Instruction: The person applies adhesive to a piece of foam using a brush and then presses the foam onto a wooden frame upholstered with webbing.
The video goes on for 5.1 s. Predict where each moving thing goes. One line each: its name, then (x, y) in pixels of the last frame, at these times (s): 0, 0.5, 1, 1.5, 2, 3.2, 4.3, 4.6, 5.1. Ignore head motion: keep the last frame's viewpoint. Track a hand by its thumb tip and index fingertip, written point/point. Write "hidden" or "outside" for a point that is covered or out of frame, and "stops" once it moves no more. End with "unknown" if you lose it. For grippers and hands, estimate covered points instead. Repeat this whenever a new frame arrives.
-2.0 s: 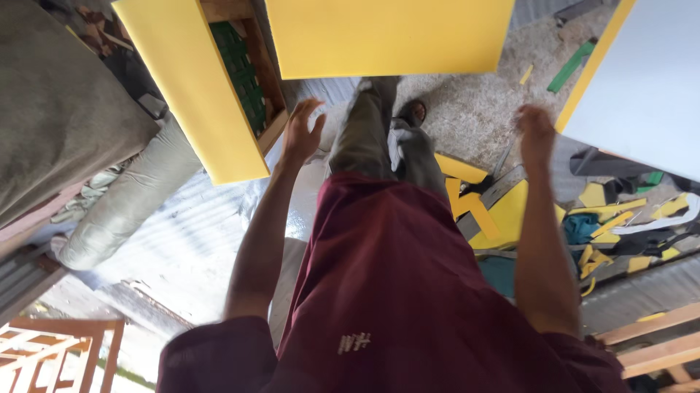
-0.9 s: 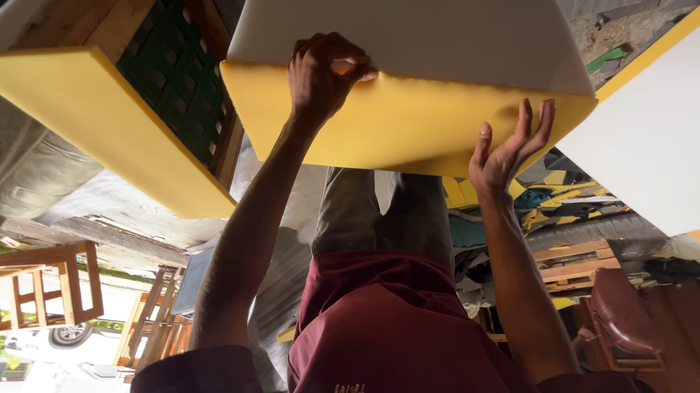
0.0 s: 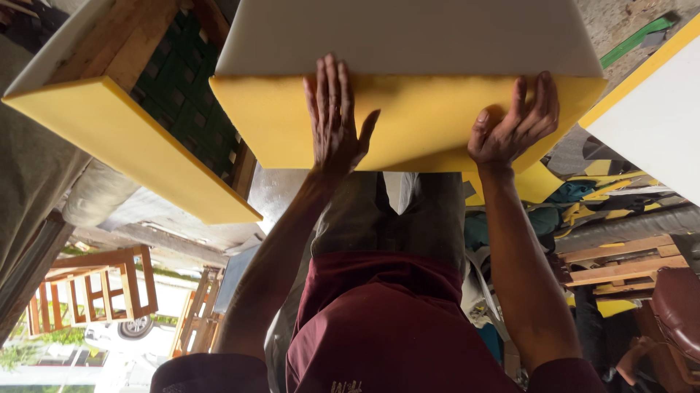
wooden webbed frame with white foam: (654, 118) (654, 118) (654, 118) (654, 118) (654, 118) outside (659, 117) (660, 109) (695, 111)
left hand: (382, 111)/(346, 68) (399, 114)/(381, 70) (427, 99)/(422, 54) (515, 129)/(528, 78) (590, 120)/(573, 67) (679, 179)/(665, 167) (688, 161)/(665, 132) (662, 150)/(640, 132) (647, 176)/(609, 154)
right hand: (488, 113)/(523, 78) (486, 117)/(521, 82) (490, 106)/(523, 71) (545, 91)/(605, 50) (568, 244)/(570, 235) outside outside/(697, 194) outside outside

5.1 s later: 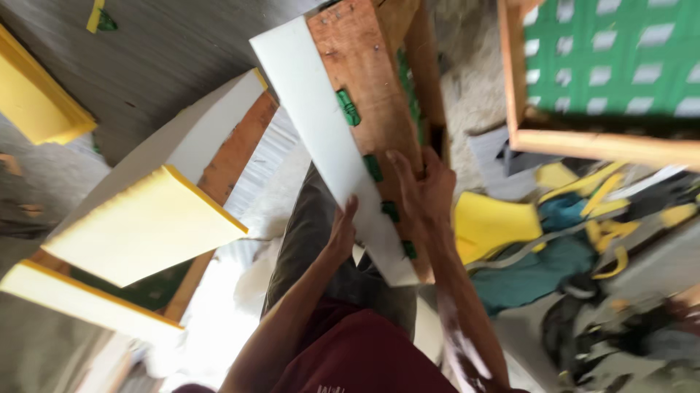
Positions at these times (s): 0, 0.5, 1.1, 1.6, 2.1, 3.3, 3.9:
wooden webbed frame with white foam: (355, 136) (234, 66) (240, 4) (306, 78) (299, 148) (332, 220) (358, 178)
left hand: (354, 201)/(353, 192) (255, 147)/(266, 138) (202, 19)/(183, 20) (264, 67)/(245, 75) (284, 164)/(267, 163) (326, 274)/(316, 282) (321, 263)/(325, 246)
right hand: (395, 155)/(410, 167) (250, 46)/(275, 51) outside (300, 10)/(307, 13) (332, 152)/(337, 125) (351, 164)/(348, 148) (452, 137)/(439, 129)

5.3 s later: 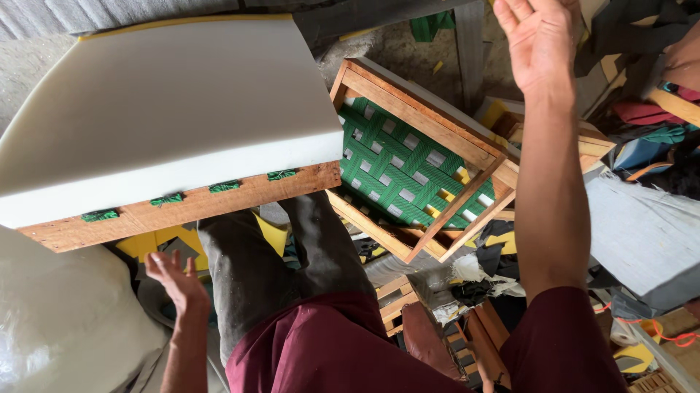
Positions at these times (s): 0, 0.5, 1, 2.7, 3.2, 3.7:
left hand: (154, 257)/(148, 253) (201, 249)/(184, 235) (412, 136)/(403, 88) (259, 153)/(243, 158) (230, 250)/(229, 241) (224, 243)/(222, 272)
right hand: outside (598, 12)/outside (524, 174)/(461, 55) unknown

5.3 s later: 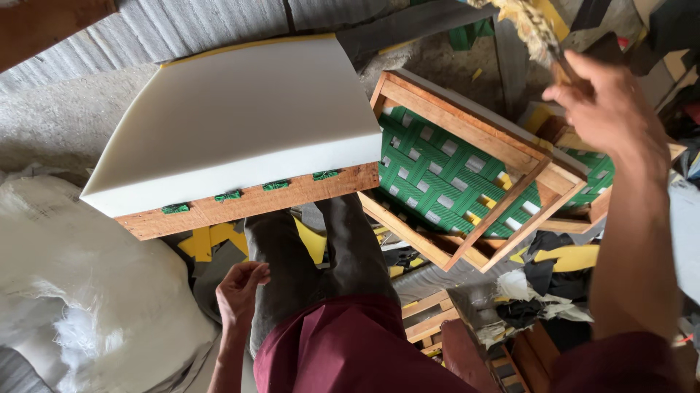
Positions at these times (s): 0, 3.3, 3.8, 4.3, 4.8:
long glue-crusted brush: (534, 31) outside outside outside (481, 47)
right hand: (557, 85)/(560, 59) outside outside outside (488, 127)/(479, 135)

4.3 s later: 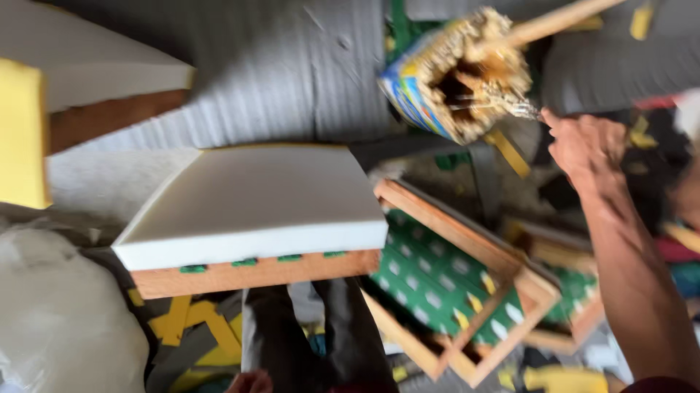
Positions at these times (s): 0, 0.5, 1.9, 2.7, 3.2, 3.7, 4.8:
long glue-crusted brush: (510, 103) (467, 165) (456, 181) (453, 165) (464, 178) (456, 164) (430, 299)
left hand: (264, 352)/(264, 351) (232, 380)/(230, 372) (231, 354)/(232, 348) unknown
right hand: (553, 135)/(546, 110) (475, 226)/(467, 232) (440, 252)/(438, 258) (433, 229)/(424, 234) (422, 248)/(414, 258) (432, 247)/(419, 243) (411, 391)/(411, 379)

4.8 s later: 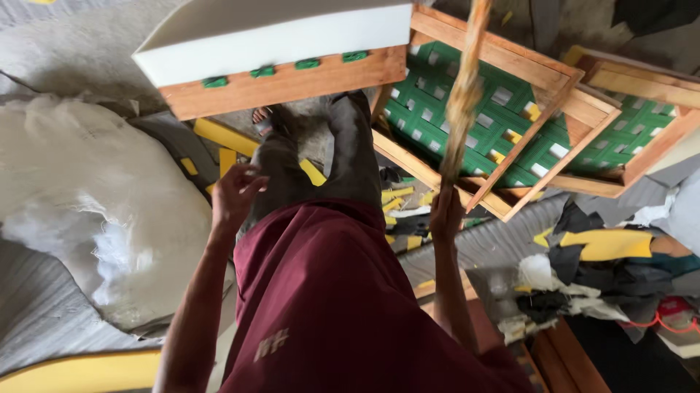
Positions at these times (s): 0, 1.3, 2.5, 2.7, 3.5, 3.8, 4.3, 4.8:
long glue-crusted brush: (464, 96) (274, 183) (242, 186) (267, 184) (258, 181) (340, 180) (317, 181) (373, 179)
left hand: (261, 179)/(256, 170) (176, 229)/(176, 227) (182, 227)/(183, 226) (178, 230)/(179, 229) (184, 228)/(184, 226) (182, 223)/(183, 221) (179, 221)/(179, 219) (167, 217)/(168, 215)
right hand: (441, 189)/(441, 182) (337, 236)/(331, 222) (336, 231)/(302, 220) (350, 227)/(322, 219) (345, 224)/(322, 215) (400, 244)/(391, 233) (389, 236)/(368, 226) (365, 238)/(374, 220)

